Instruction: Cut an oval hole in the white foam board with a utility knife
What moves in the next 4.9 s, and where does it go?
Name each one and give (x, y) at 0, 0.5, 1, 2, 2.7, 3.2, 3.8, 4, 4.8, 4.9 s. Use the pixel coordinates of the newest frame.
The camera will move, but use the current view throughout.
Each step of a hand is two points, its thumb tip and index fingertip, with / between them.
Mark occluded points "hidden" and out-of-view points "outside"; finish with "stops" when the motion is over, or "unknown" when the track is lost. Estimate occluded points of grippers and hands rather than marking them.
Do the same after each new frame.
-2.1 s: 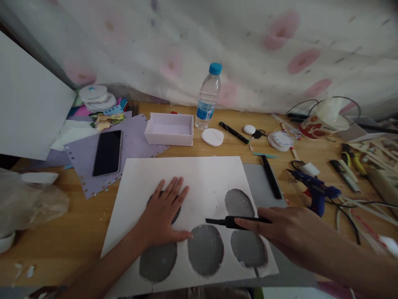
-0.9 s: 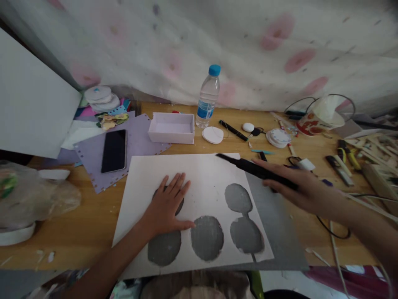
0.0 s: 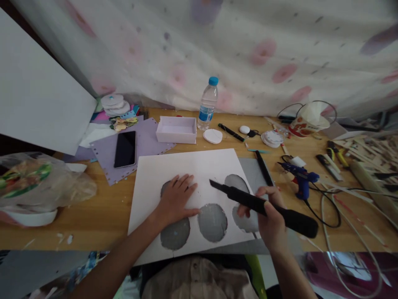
black utility knife: (261, 206) (261, 205) (246, 186) (223, 192) (217, 203) (207, 206) (206, 209) (207, 210) (240, 167) (235, 165)
left hand: (201, 212)/(197, 186) (203, 200)/(199, 166) (202, 196)/(199, 166) (205, 197)/(203, 194) (187, 172)/(192, 163) (187, 172)/(191, 163) (187, 172)/(192, 163) (187, 172)/(192, 163) (204, 187)/(198, 162) (204, 188)/(197, 162)
right hand: (262, 199)/(255, 194) (241, 190)/(246, 199) (231, 180)/(231, 183) (207, 191)/(206, 194) (202, 187)/(206, 187) (198, 188)/(199, 192) (198, 192)/(197, 196) (200, 194)/(197, 198) (220, 164)/(219, 163) (214, 165)/(217, 166)

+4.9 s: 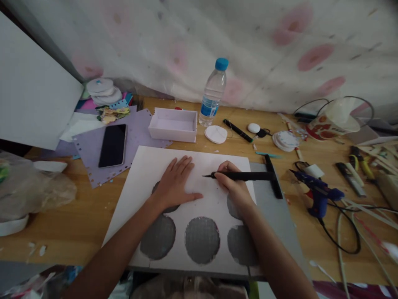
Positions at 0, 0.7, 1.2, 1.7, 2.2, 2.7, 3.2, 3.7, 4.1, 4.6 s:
black utility knife: (240, 175) (231, 166) (226, 168) (226, 168) (232, 167) (231, 172) (234, 173) (239, 174) (261, 169) (266, 187)
left hand: (202, 197)/(195, 165) (202, 196)/(196, 165) (203, 197)/(196, 166) (202, 197)/(195, 165) (202, 197)/(195, 165) (202, 196)/(195, 165) (202, 197)/(195, 165) (202, 197)/(195, 165) (200, 195)/(195, 167) (210, 223)/(215, 198)
right hand: (215, 174)/(218, 174) (215, 169)/(214, 173) (207, 172)/(209, 175) (207, 172)/(209, 174) (210, 170)/(212, 174) (208, 173)/(212, 176) (210, 172)/(214, 178) (217, 171)/(219, 178) (241, 161)/(245, 173) (253, 181)/(242, 174)

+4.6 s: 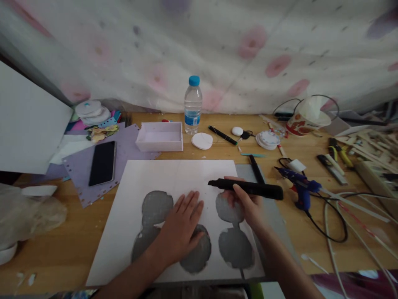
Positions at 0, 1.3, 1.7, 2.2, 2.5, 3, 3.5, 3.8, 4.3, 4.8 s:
black utility knife: (246, 188) (230, 196) (231, 198) (232, 197) (267, 201) (298, 226) (337, 259) (330, 262) (279, 234) (193, 238)
white foam board with oval holes: (180, 212) (184, 212) (184, 212) (184, 212) (184, 212) (176, 217) (178, 161) (165, 218) (171, 222) (178, 210)
left hand: (201, 230)/(205, 204) (199, 234)/(207, 204) (201, 230)/(206, 204) (200, 233)/(206, 205) (199, 232)/(206, 205) (163, 282)/(177, 253) unknown
right hand: (234, 184)/(226, 178) (212, 194)/(208, 188) (214, 196)/(209, 190) (215, 196)/(209, 191) (244, 191)/(241, 187) (288, 214)/(277, 207) (337, 247)/(323, 239) (324, 258)/(323, 244) (275, 230)/(275, 222) (206, 256)/(197, 233)

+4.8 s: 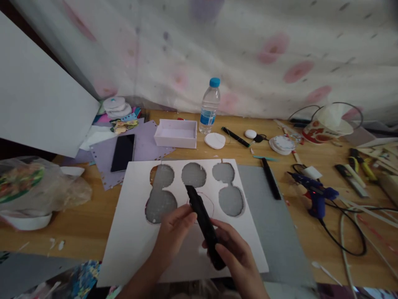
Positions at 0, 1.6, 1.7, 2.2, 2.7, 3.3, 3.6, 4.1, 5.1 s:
black utility knife: (205, 224) (240, 207) (237, 207) (234, 205) (234, 206) (239, 214) (242, 217) (246, 224) (251, 216)
left hand: (198, 213)/(203, 216) (241, 291)/(238, 262) (230, 254)/(226, 225) (221, 245)/(219, 210) (221, 246)/(218, 209) (222, 245)/(218, 209) (222, 246)/(218, 209) (217, 240)/(217, 209) (205, 227)/(204, 200)
right hand: (217, 241)/(208, 222) (246, 219)/(236, 193) (243, 216)/(233, 194) (240, 210)/(227, 194) (242, 213)/(228, 196) (246, 221)/(233, 202) (247, 226)/(235, 207) (250, 230)/(240, 211) (253, 222)/(242, 207)

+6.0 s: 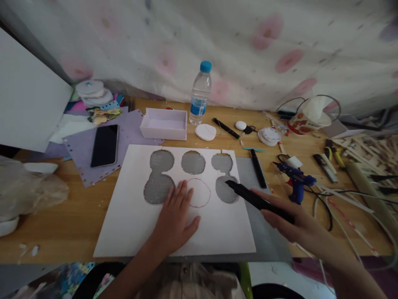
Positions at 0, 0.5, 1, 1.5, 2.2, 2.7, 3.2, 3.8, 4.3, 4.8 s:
black utility knife: (260, 202) (216, 220) (210, 226) (204, 226) (206, 227) (221, 230) (238, 222) (239, 225) (234, 219) (217, 212)
white foam board with oval holes: (180, 194) (180, 194) (180, 194) (180, 194) (180, 194) (180, 194) (180, 194) (180, 194) (182, 194) (188, 193)
left hand: (195, 213)/(194, 189) (183, 221)/(178, 193) (184, 222)/(178, 192) (184, 221)/(177, 192) (184, 222)/(178, 192) (185, 222)/(179, 192) (149, 210)/(153, 228) (146, 197)/(167, 183) (180, 239)/(189, 222) (207, 231)/(205, 207)
right hand: (262, 210)/(250, 191) (222, 229)/(210, 207) (216, 236)/(205, 212) (213, 239)/(200, 216) (221, 242)/(203, 217) (234, 241)/(212, 221) (245, 234)/(234, 209) (246, 236)/(234, 211) (241, 231)/(231, 203) (224, 222)/(215, 200)

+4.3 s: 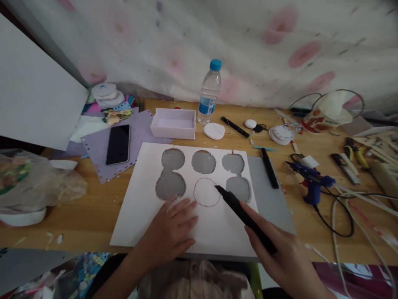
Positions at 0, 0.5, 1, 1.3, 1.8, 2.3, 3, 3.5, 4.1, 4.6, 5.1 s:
black utility knife: (245, 218) (227, 210) (223, 211) (220, 210) (218, 211) (222, 212) (254, 195) (227, 200) (220, 200) (220, 200) (214, 199)
left hand: (190, 236)/(198, 219) (216, 229)/(214, 205) stops
right hand: (253, 230)/(242, 202) (234, 220)/(224, 198) (228, 218)/(220, 200) (222, 218)/(216, 198) (223, 222)/(214, 200) (231, 223)/(218, 201) (258, 203)/(247, 183) (228, 206)/(224, 190) (223, 205)/(217, 189) (223, 204)/(217, 189) (217, 209)/(212, 190)

